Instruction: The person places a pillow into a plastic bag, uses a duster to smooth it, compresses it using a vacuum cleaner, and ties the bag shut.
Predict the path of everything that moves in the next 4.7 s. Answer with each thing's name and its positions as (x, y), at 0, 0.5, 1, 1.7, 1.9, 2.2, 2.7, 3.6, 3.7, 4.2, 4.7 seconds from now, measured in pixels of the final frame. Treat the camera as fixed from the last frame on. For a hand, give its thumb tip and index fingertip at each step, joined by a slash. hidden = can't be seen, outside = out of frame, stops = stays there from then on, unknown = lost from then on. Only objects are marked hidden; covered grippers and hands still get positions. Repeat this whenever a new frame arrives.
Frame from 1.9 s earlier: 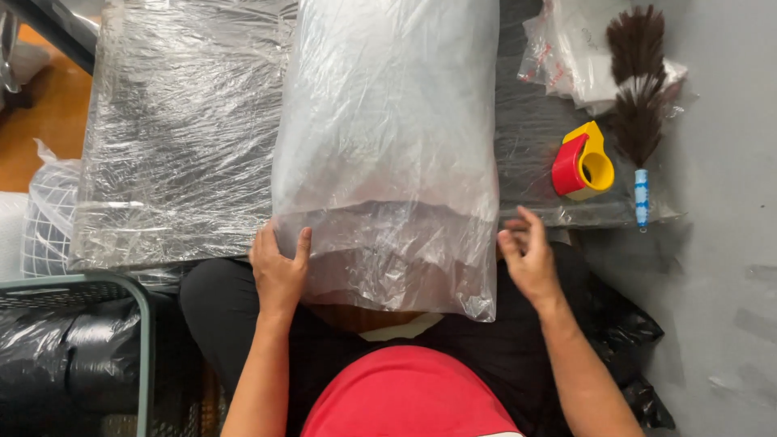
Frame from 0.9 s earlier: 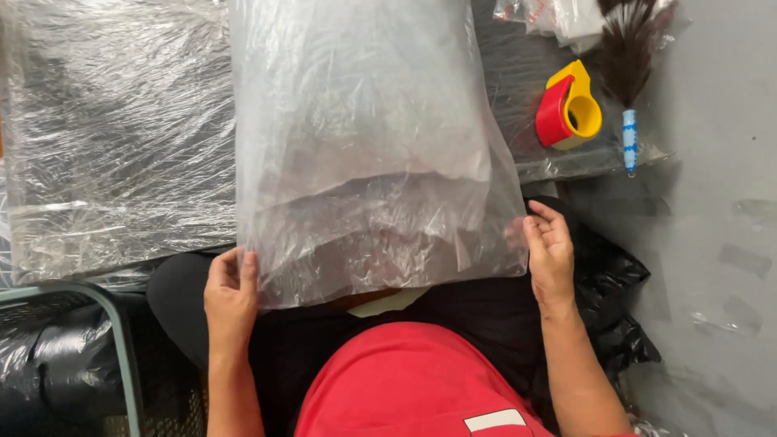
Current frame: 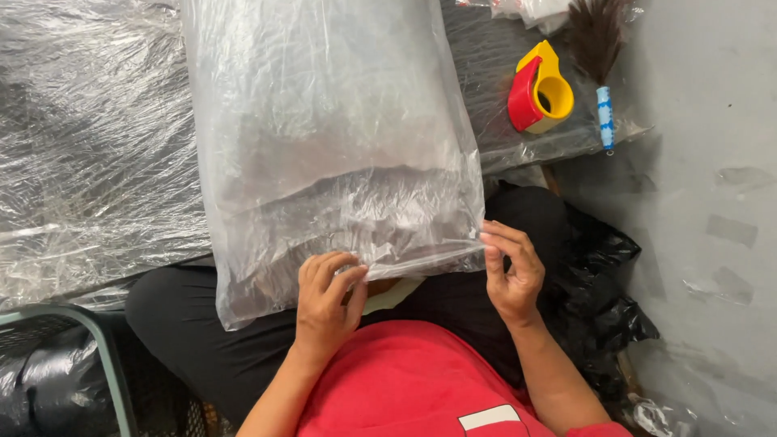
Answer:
vacuum hose with grey nozzle: hidden hidden hidden hidden hidden (414, 284) (469, 223) (475, 201) (466, 207) (474, 196) (475, 199)
left hand: (366, 273)/(368, 267) (382, 226)/(369, 238) (367, 225)/(356, 225) (405, 279)/(402, 247) (408, 252)/(388, 205) (425, 220)/(418, 202) (437, 226)/(422, 204) (430, 222)/(424, 229) (425, 221)/(416, 227) (444, 211)/(426, 201) (433, 209)/(423, 199)
right hand: (485, 245)/(479, 234) (570, 185)/(536, 177) (449, 220)/(457, 215) (399, 250)/(419, 243) (401, 275)/(405, 261) (412, 307)/(410, 274) (468, 236)/(478, 203) (448, 203)/(475, 193) (443, 212)/(472, 193) (458, 201)/(478, 188) (455, 202)/(478, 187)

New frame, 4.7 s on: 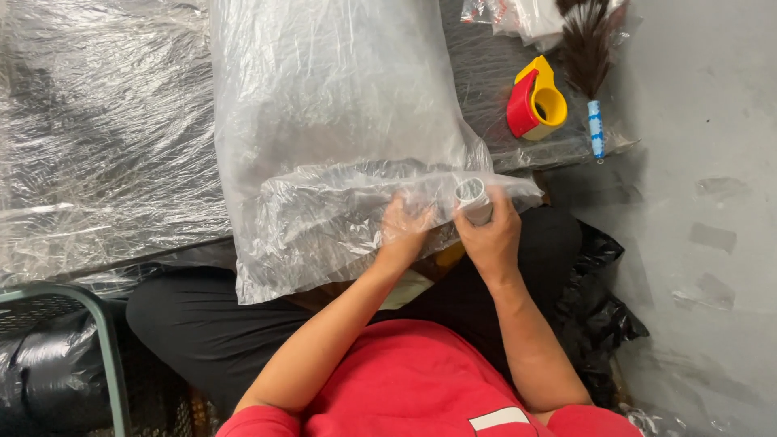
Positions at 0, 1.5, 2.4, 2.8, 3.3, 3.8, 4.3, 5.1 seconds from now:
vacuum hose with grey nozzle: (475, 202) (448, 219) (441, 226) (441, 227) (446, 229) (442, 235) stops
left hand: (433, 212)/(423, 201) (429, 215)/(420, 212) (438, 210)/(422, 209) (440, 216)/(428, 221) (419, 198)/(422, 209) (446, 231)/(436, 215) (447, 229)/(436, 207) (433, 202)/(434, 202)
right hand: (455, 204)/(478, 191) (445, 224)/(458, 202) (445, 212)/(457, 197) (445, 208)/(458, 190) (440, 201)/(456, 189) (441, 197)/(453, 182) (446, 191)/(449, 186) (451, 203)/(436, 204)

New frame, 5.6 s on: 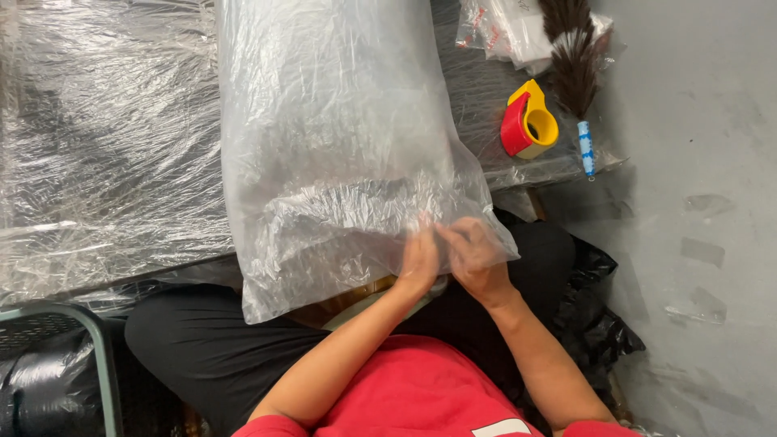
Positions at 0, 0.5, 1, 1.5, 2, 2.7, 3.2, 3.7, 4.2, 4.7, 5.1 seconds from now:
translucent plastic bag with white pillow: (345, 143) (344, 141) (340, 134) (344, 134) (332, 133) (333, 129) (332, 129) (332, 129) (333, 129) (331, 130) (338, 131)
vacuum hose with grey nozzle: (432, 245) (428, 244) (423, 234) (425, 238) (424, 239) (427, 265) (423, 270) (427, 274) (431, 277) (423, 281) (422, 256)
left hand: (433, 225)/(436, 226) (412, 236)/(418, 220) (425, 225)/(422, 214) (425, 215)/(419, 225) (434, 206)/(414, 214) (392, 227)/(395, 240) (407, 239)/(400, 239) (431, 227)/(430, 250) (441, 229)/(432, 247) (438, 237)/(423, 258) (281, 269)/(257, 253)
right hand: (456, 234)/(434, 220) (528, 180)/(514, 182) (434, 215)/(436, 199) (480, 159)/(441, 184) (413, 206)/(411, 202) (407, 209)/(409, 199) (404, 210)/(408, 195) (413, 205)/(407, 200) (408, 188)/(405, 197) (404, 205)/(406, 205) (402, 209)/(402, 201)

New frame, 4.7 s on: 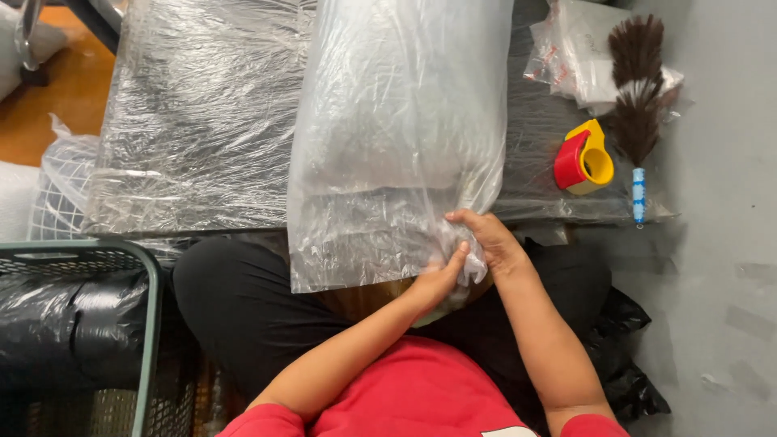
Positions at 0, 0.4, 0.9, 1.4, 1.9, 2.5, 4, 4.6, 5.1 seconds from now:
translucent plastic bag with white pillow: (401, 140) (405, 143) (408, 141) (405, 134) (412, 121) (409, 122) (414, 108) (411, 102) (405, 103)
vacuum hose with grey nozzle: (456, 291) (459, 270) (455, 271) (452, 277) (449, 282) (445, 286) (438, 285) (442, 286) (429, 296)
left hand: (481, 246)/(460, 270) (343, 239)/(325, 223) (378, 200)/(345, 199) (364, 208)/(357, 202) (416, 201)/(394, 208) (422, 204)/(394, 203) (415, 247)/(393, 228) (415, 261)/(404, 232) (384, 299)/(373, 265)
right hand: (451, 218)/(452, 220) (448, 221)/(448, 216) (441, 215)/(448, 205) (439, 223)/(446, 209) (433, 211)/(441, 205) (423, 219)/(425, 216) (392, 210)/(404, 206) (394, 221)/(393, 222) (403, 218)/(400, 221)

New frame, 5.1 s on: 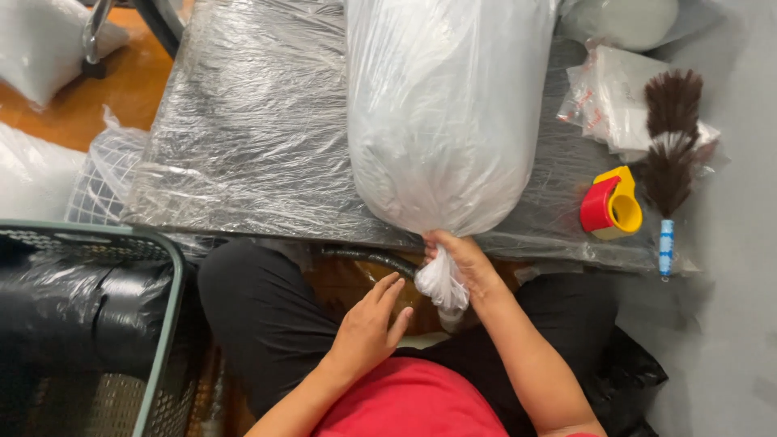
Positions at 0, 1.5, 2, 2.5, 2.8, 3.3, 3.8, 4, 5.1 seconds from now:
translucent plastic bag with white pillow: (444, 126) (423, 188) (445, 123) (447, 123) (453, 114) (451, 118) (449, 120) stops
vacuum hose with grey nozzle: (450, 316) (457, 297) (446, 315) (460, 317) (470, 307) hidden hidden hidden hidden
left hand: (408, 313)/(399, 279) outside unknown
right hand: (432, 236)/(428, 239) (446, 213)/(456, 223) (432, 238)/(441, 245) (428, 240)/(436, 245) (434, 236)/(441, 236) (434, 240)/(430, 245) stops

